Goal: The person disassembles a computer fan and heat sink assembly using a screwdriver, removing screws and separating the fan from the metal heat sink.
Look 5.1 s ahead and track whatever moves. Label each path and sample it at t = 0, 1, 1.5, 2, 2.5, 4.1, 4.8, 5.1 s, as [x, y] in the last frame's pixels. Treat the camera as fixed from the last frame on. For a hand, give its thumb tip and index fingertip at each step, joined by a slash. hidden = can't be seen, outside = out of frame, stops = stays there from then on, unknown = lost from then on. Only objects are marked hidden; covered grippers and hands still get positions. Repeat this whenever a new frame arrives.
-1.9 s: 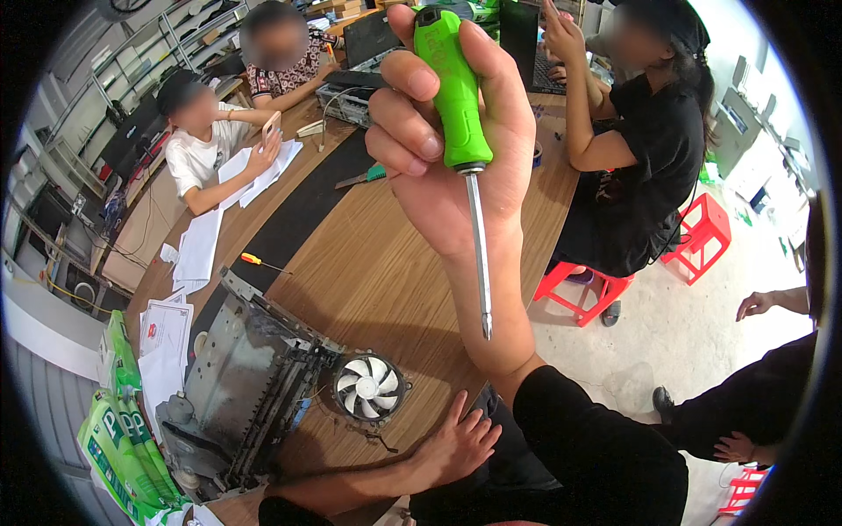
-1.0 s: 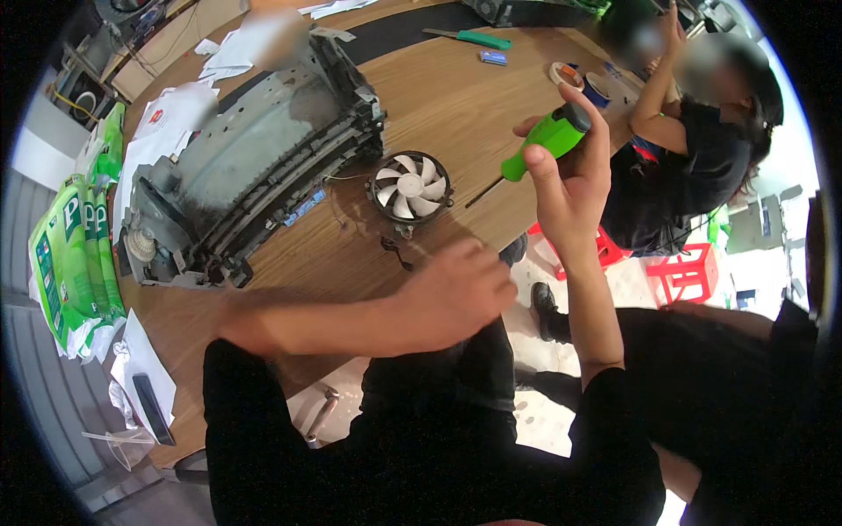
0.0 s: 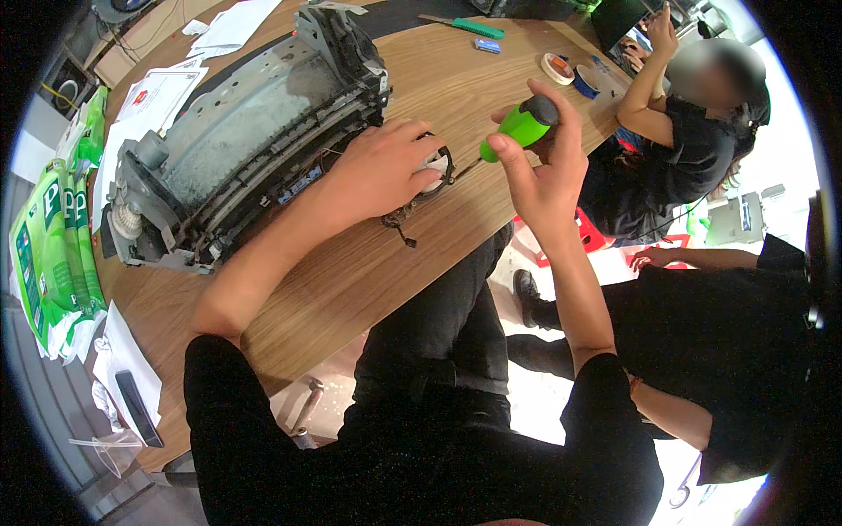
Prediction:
green-handled screwdriver: [514, 134] [472, 125] [483, 117] [484, 116] [524, 108] [489, 204] [473, 175] [473, 169]
black cooling fan with white blades: [430, 166] [432, 170] [426, 177] [436, 170] [432, 170] [413, 153] [421, 129] [427, 136]
left hand: [434, 178]/[442, 142] [444, 170]/[450, 144] [452, 169]/[452, 158] [457, 172]/[455, 155] [452, 161]/[459, 147] [391, 245]/[385, 244] [376, 210]/[369, 213] [374, 210]/[366, 212]
right hand: [482, 135]/[529, 83] [463, 143]/[468, 65] [457, 136]/[478, 61] [466, 133]/[490, 62] [509, 110]/[543, 58] [466, 198]/[475, 173] [450, 169]/[464, 158] [457, 169]/[471, 160]

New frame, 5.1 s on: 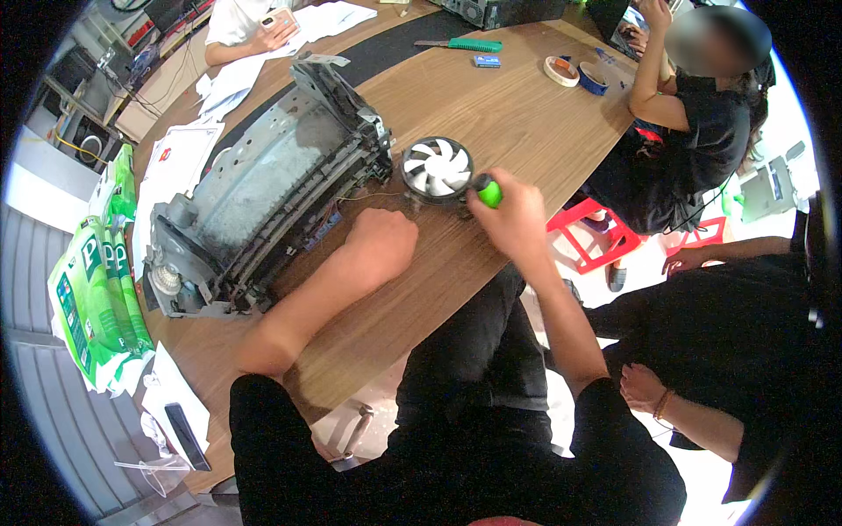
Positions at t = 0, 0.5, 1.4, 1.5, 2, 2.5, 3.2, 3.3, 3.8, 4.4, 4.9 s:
green-handled screwdriver: [488, 193] [570, 171] [547, 180] [542, 181] [558, 180] [533, 180] [521, 162] [523, 176] [513, 183] [504, 172] [510, 183]
black cooling fan with white blades: [437, 168] [485, 178] [485, 182] [483, 183] [486, 183] [477, 182] [470, 173] [473, 175] stops
left hand: [398, 245]/[392, 247] [411, 242]/[391, 242] [455, 214]/[455, 181] [454, 214]/[455, 180] [447, 206]/[455, 180] [443, 205]/[451, 181] [487, 224]/[487, 218] [491, 225]/[489, 221] [490, 226]/[495, 213] stops
right hand: [472, 196]/[485, 185] [543, 169]/[554, 162] [502, 175]/[534, 173] [501, 176]/[534, 172] [514, 171]/[544, 176] [492, 188]/[523, 168] [490, 191]/[512, 155] [508, 185]/[532, 148] [511, 200]/[504, 147] [513, 180]/[518, 147] [520, 193]/[518, 155]

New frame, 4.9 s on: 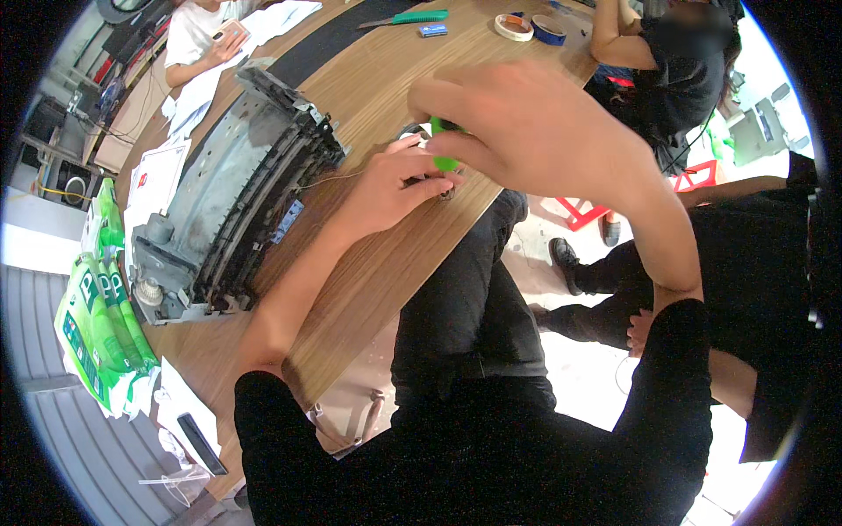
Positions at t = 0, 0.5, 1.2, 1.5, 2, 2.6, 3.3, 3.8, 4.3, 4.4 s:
green-handled screwdriver: [445, 142] [448, 135] [446, 136] [438, 135] [474, 118] [570, 229] [547, 230] [527, 245] [531, 255] [536, 248]
left hand: [448, 185]/[452, 174] [449, 182]/[439, 170] [448, 184]/[442, 169] [446, 181]/[439, 165] [437, 201]/[440, 180] [371, 250]/[375, 243] [403, 203]/[397, 166] [419, 200]/[416, 153] [400, 191]/[390, 171] [401, 189]/[392, 175]
right hand: [457, 151]/[450, 113] [444, 142]/[441, 98] [446, 156]/[425, 110] [448, 157]/[431, 103] [483, 139]/[467, 69] [579, 218]/[582, 191] [544, 227]/[551, 205] [518, 250]/[532, 227] [500, 268]/[507, 255] [502, 261]/[509, 249]

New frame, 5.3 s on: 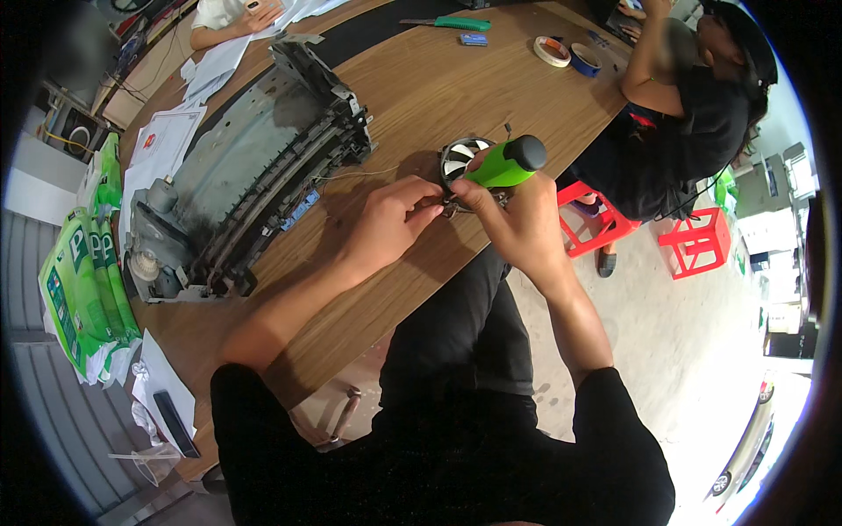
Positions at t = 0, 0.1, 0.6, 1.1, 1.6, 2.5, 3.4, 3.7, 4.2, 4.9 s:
green-handled screwdriver: [500, 167] [500, 166] [452, 165] [452, 146] [461, 142] [456, 151] [454, 157] [435, 154] [451, 165] [462, 162]
black cooling fan with white blades: [467, 167] [468, 167] [476, 162] [478, 160] [467, 179] [461, 181] [462, 183] [459, 182] [463, 186] [463, 188]
right hand: [456, 187]/[474, 172] [457, 188]/[472, 177] [434, 195]/[456, 171] [439, 191]/[443, 168] [448, 183]/[455, 131] [438, 191]/[452, 131] [437, 196]/[446, 140] [440, 190]/[441, 142] [431, 201]/[441, 140] [440, 197]/[457, 127]

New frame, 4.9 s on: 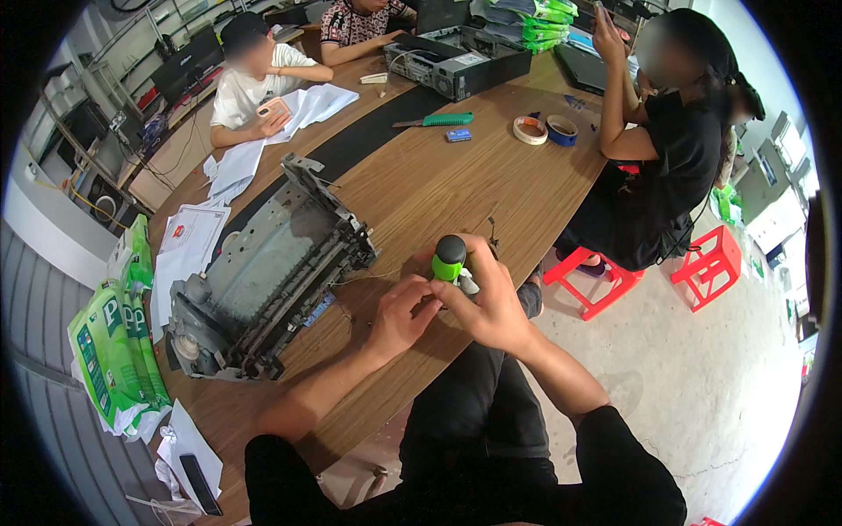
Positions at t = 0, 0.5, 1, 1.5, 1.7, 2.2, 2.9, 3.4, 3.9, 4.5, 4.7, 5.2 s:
green-handled screwdriver: [447, 262] [427, 265] [448, 259] [452, 250] [464, 243] [516, 235] [495, 239] [500, 245] [512, 250] [511, 286] [512, 311] [553, 275]
black cooling fan with white blades: [462, 277] [459, 277] [464, 272] [465, 272] [460, 270] [468, 265] [463, 266] [465, 271] [474, 274] [454, 291] [435, 305] [435, 302]
left hand: [438, 300]/[435, 290] [436, 299]/[433, 289] [439, 300]/[436, 291] [440, 298]/[438, 289] [440, 298]/[439, 289] [443, 297]/[440, 289] [440, 295]/[433, 291] [416, 280]/[414, 277] [388, 302]/[386, 299] [427, 301]/[418, 264] [445, 327]/[431, 267] [441, 326]/[437, 266]
right hand: [432, 293]/[440, 233] [431, 286]/[435, 233] [437, 278]/[444, 218] [438, 280]/[445, 229] [447, 272]/[456, 224] [507, 244]/[510, 206] [484, 248]/[484, 239] [488, 254]/[491, 247] [497, 259]/[500, 255] [499, 290]/[499, 286] [507, 311]/[504, 302] [545, 281]/[546, 237]

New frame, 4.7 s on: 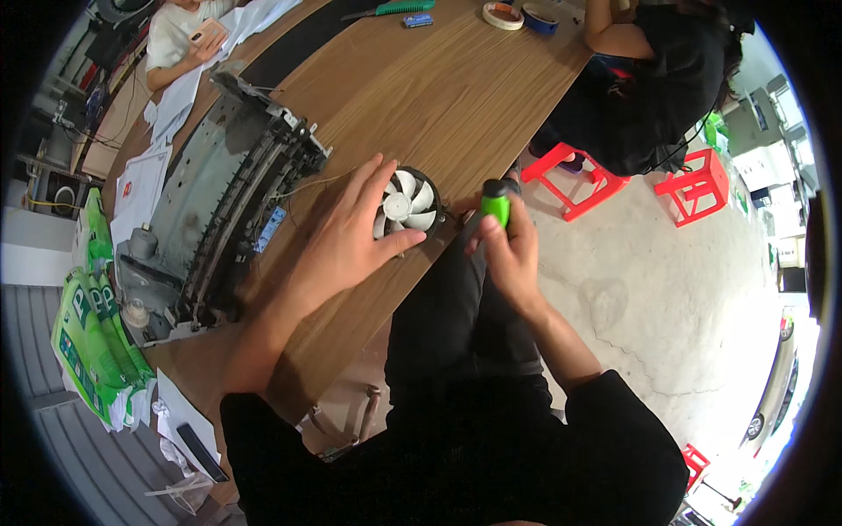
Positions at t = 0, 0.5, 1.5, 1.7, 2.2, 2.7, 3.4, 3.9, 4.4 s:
green-handled screwdriver: [493, 208] [549, 160] [511, 170] [452, 177] [459, 165] [448, 153] [457, 163] [493, 166] [533, 154]
black cooling fan with white blades: [400, 205] [400, 202] [405, 204] [403, 203] [420, 204] [413, 197] [424, 203] stops
left hand: [415, 231]/[392, 160] [410, 230]/[399, 159] [411, 233]/[404, 158] [416, 234]/[405, 158] [449, 204]/[444, 194] [448, 205]/[444, 191] [461, 215]/[450, 194] [458, 207]/[455, 182] [445, 200]/[450, 169]
right hand: [488, 208]/[483, 197] [542, 166]/[536, 115] [497, 186]/[495, 136] [418, 222]/[422, 167] [449, 201]/[451, 112] [451, 169]/[459, 97] [434, 188]/[459, 82] [441, 184]/[464, 90] [518, 132]/[564, 65]

